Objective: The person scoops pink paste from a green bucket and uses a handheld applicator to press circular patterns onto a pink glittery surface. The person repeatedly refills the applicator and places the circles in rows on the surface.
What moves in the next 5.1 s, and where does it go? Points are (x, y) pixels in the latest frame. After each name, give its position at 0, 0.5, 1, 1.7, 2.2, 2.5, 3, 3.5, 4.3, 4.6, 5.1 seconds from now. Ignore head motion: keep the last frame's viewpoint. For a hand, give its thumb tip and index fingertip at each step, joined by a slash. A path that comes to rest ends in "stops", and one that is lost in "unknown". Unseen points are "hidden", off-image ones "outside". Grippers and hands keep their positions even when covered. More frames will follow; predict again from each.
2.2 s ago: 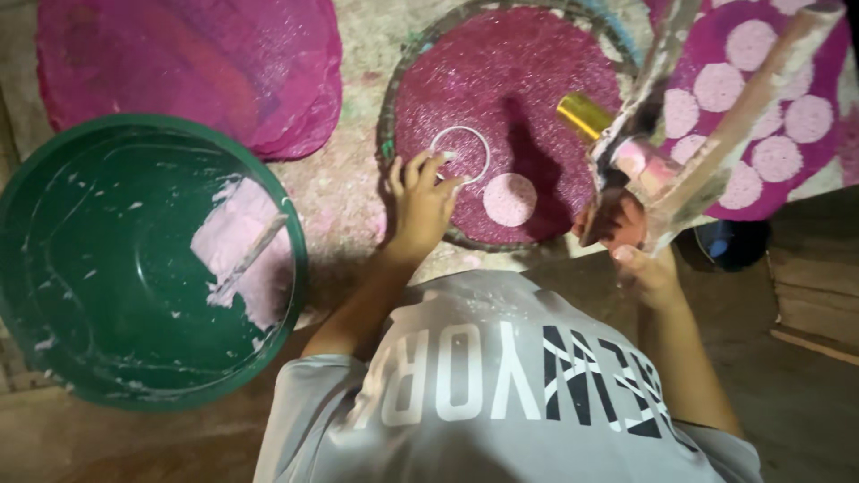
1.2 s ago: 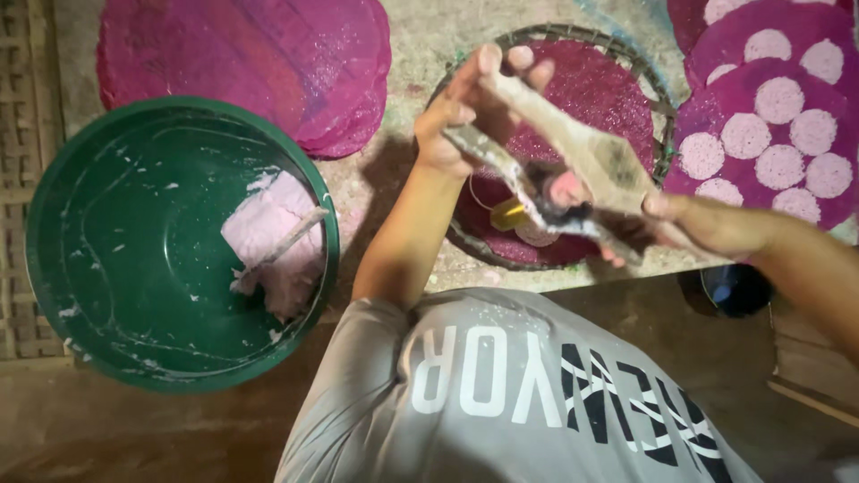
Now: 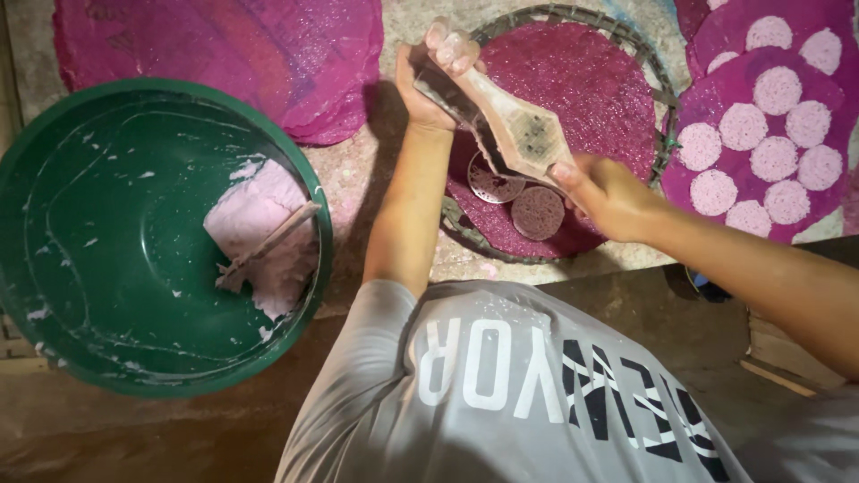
wooden hand press with brass nozzle: (523, 141) (539, 140) (525, 136) (630, 128) (689, 166) (682, 163) (539, 222) (484, 256) (480, 277) (473, 227) (578, 191)
white ring mold: (497, 176) (497, 176) (497, 176) (495, 172) (529, 126) (526, 121) (485, 130) stops
round woven tray with glittery magenta mat: (553, 134) (553, 134) (553, 134) (553, 134) (553, 134) (553, 134) (553, 134) (553, 134) (553, 134) (553, 134) (529, 169)
left hand: (404, 46)/(430, 50) (413, 62)/(443, 56) (419, 38)/(457, 41) (482, 193)/(475, 125) (494, 146)/(476, 71) (516, 112)/(502, 95) (538, 213)/(537, 159) (504, 254)/(496, 212) (503, 265)/(497, 231) (481, 221)/(470, 190) (437, 119)/(408, 87)
right hand: (559, 168)/(573, 200) (573, 165)/(587, 208) (566, 166)/(562, 187) (657, 191)/(602, 166) (706, 233)/(651, 207) (699, 230)/(643, 206) (581, 280)/(577, 226) (673, 400)/(712, 314) (726, 436)/(816, 315) (598, 374)/(624, 236) (564, 291)/(568, 233)

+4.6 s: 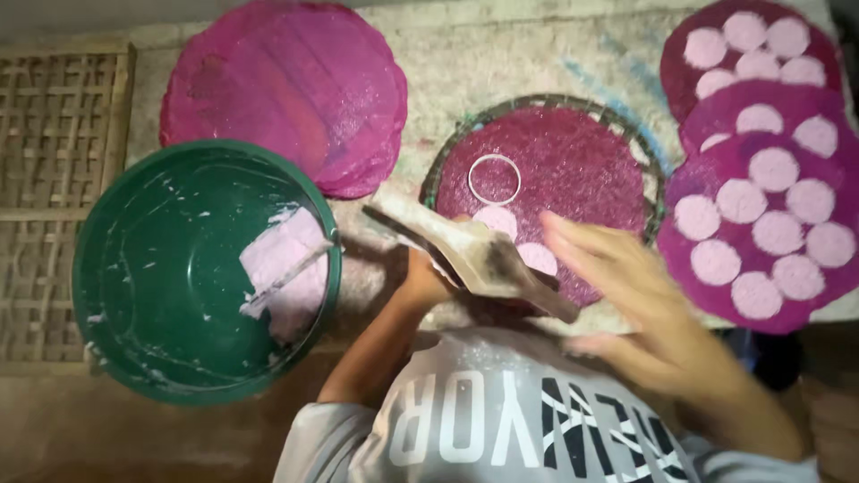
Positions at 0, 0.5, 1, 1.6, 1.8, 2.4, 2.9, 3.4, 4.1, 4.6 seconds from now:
wooden hand press with brass nozzle: (483, 262) (578, 235) (613, 236) (580, 232) (544, 231) (503, 206) (495, 193) (510, 188) (522, 170) (625, 175)
white ring mold: (494, 178) (494, 178) (496, 202) (483, 218) (483, 218) (483, 218) (483, 218) (483, 218) (483, 218) (473, 214)
round woven tray with glittery magenta mat: (542, 201) (539, 218) (541, 193) stops
left hand: (490, 256)/(482, 230) (460, 176)/(438, 152) (475, 236)/(486, 220) (481, 192)/(488, 156) (435, 125)/(486, 123) (402, 143)/(424, 159) (395, 124)/(417, 144) (414, 129)/(433, 144) (451, 171)/(466, 174) (454, 254)/(463, 232)
right hand: (565, 360)/(574, 236) (568, 325)/(572, 274) (595, 317)/(594, 270) (612, 274)/(579, 284) (591, 244)/(576, 287) (541, 209)/(566, 250) (529, 206)/(536, 214) (549, 197)/(558, 214) (559, 187)/(559, 210) (644, 223)/(605, 238)

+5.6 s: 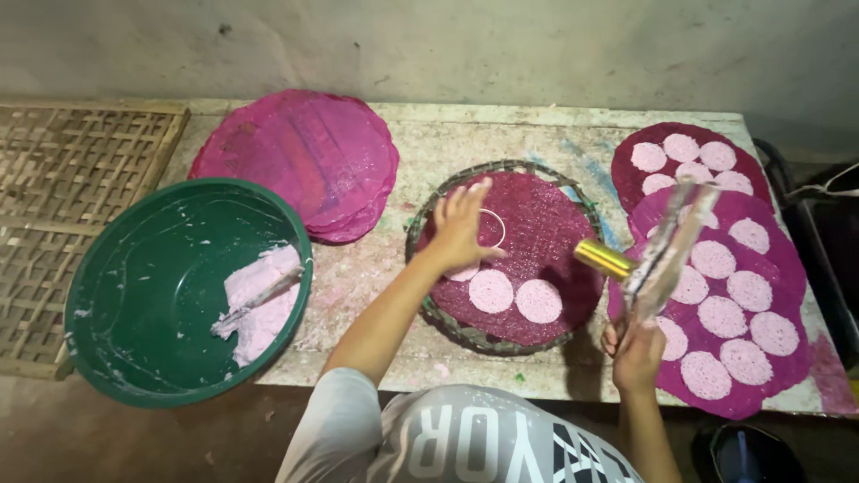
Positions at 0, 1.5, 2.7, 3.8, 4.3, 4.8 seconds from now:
wooden hand press with brass nozzle: (651, 275) (97, 354) (64, 352) (58, 292) (74, 281) (130, 305)
paste-covered spatula: (259, 302) (259, 302) (240, 356) (151, 299) (180, 292) (198, 276)
left hand: (506, 262)/(486, 183) (107, 387)/(130, 371) (97, 338)/(46, 326) (92, 292)/(15, 268) (95, 286)/(12, 253) (150, 317)/(122, 277)
right hand: (650, 318)/(617, 324) (170, 279)/(130, 255) (258, 340)/(248, 336) (164, 322)/(138, 297) (184, 307)/(177, 287) (141, 314)/(124, 301)

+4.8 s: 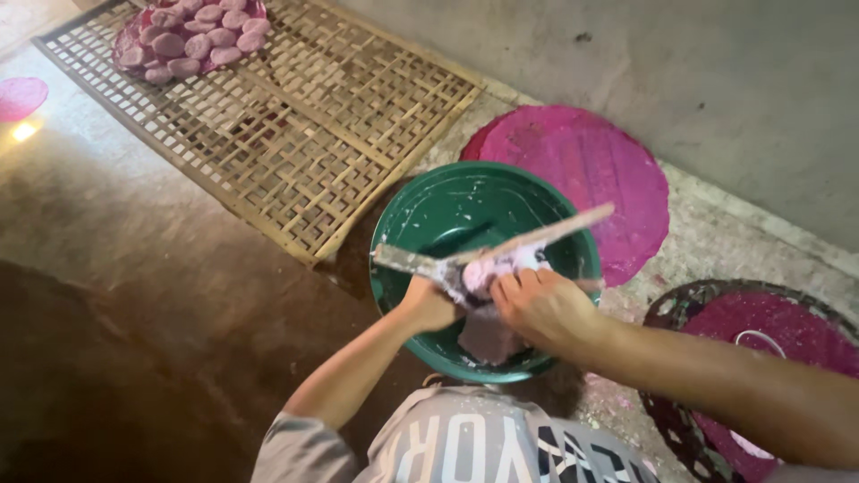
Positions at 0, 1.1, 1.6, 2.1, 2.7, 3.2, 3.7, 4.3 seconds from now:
wooden hand press with brass nozzle: (472, 272) (468, 265) (435, 213) (426, 184) (691, 413) outside outside outside
paste-covered spatula: (544, 282) (517, 286) (481, 282) (490, 306) stops
round woven tray with glittery magenta mat: (770, 376) (770, 376) (770, 376) (770, 376) (770, 376) (770, 376) (752, 418) (794, 427)
left hand: (481, 291)/(482, 247) (462, 280)/(466, 231) (445, 239)/(436, 194) (435, 205)/(433, 193) (629, 420)/(647, 390) outside (682, 320)/(674, 311) (698, 396)/(703, 367)
right hand: (520, 297)/(510, 278) (515, 330)/(500, 281) (503, 300)/(495, 273) (517, 330)/(508, 300) outside outside outside outside

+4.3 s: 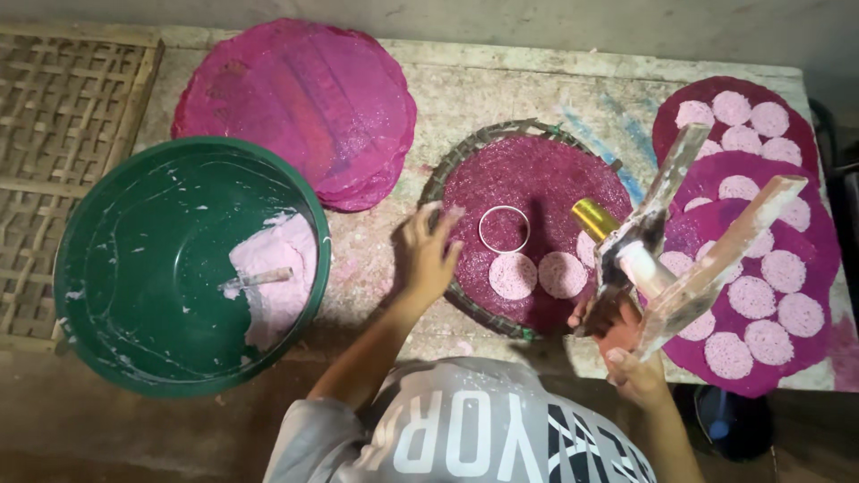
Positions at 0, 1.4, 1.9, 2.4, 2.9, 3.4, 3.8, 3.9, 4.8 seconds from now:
wooden hand press with brass nozzle: (644, 268) (517, 216) (477, 208) (484, 198) (491, 207) (483, 204) (552, 189) (591, 194) (512, 196)
white ring mold: (503, 229) (503, 229) (503, 229) (503, 229) (503, 229) (503, 229) (503, 229) (468, 231) (469, 192)
round woven tray with glittery magenta mat: (534, 228) (514, 221) stops
left hand: (458, 246)/(452, 218) (426, 149)/(441, 132) (390, 143)/(402, 147) (403, 131)/(421, 134) (411, 141)/(428, 140) (405, 122)/(428, 121) (466, 249)/(471, 188) (467, 268)/(473, 196) (418, 107)/(469, 108)
right hand: (609, 354)/(596, 293) (576, 225)/(556, 260) (512, 212)/(523, 271) (518, 210)/(538, 251) (525, 217)/(541, 268) (519, 219)/(525, 249) (591, 240)/(548, 235) (622, 240)/(573, 223) (556, 204)/(548, 242)

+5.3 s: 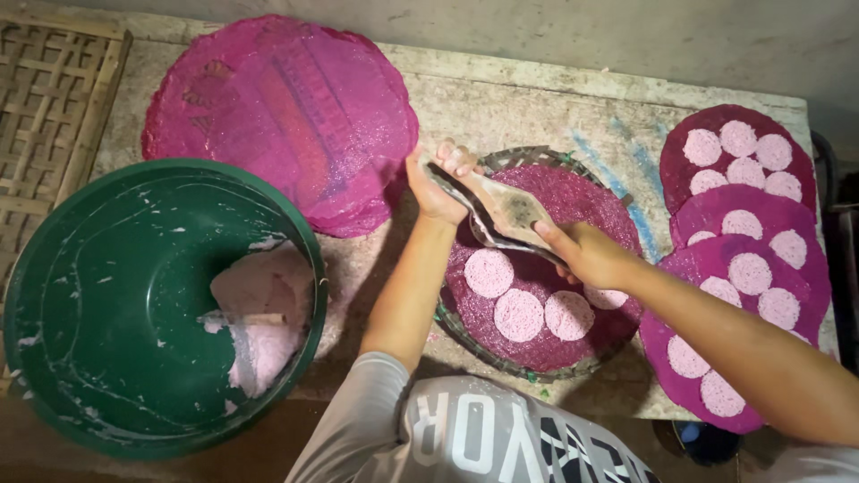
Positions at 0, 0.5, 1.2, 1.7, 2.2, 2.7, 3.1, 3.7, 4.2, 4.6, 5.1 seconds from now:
wooden hand press with brass nozzle: (505, 215) (510, 201) (507, 198) (567, 200) (731, 289) (697, 303) outside outside outside outside outside
white ring mold: (494, 225) (494, 225) (494, 225) (494, 225) (517, 218) (550, 252) (534, 246) (534, 246) (534, 246) hidden hidden
paste-covered spatula: (246, 319) (246, 319) (246, 319) (246, 319) (246, 319) (246, 319) (246, 319) (246, 319) (246, 319) (198, 308) (174, 281)
round woven tray with glittery magenta mat: (541, 263) (541, 263) (541, 263) (542, 269) (522, 236) stops
left hand: (418, 144)/(437, 161) (431, 133)/(442, 149) (429, 127)/(441, 142) (486, 171)/(477, 156) (528, 253)/(515, 182) (548, 297)/(554, 261) outside/(485, 477) outside (32, 437)/(31, 407) outside (16, 410)/outside
right hand: (539, 224)/(550, 256) (539, 218)/(547, 224) (543, 206)/(553, 223) (601, 242)/(575, 233) (736, 349)/(671, 326) (681, 368)/(649, 348) outside/(524, 464) outside (181, 329)/(131, 313) (233, 316)/(204, 295) (188, 275)/(197, 273)

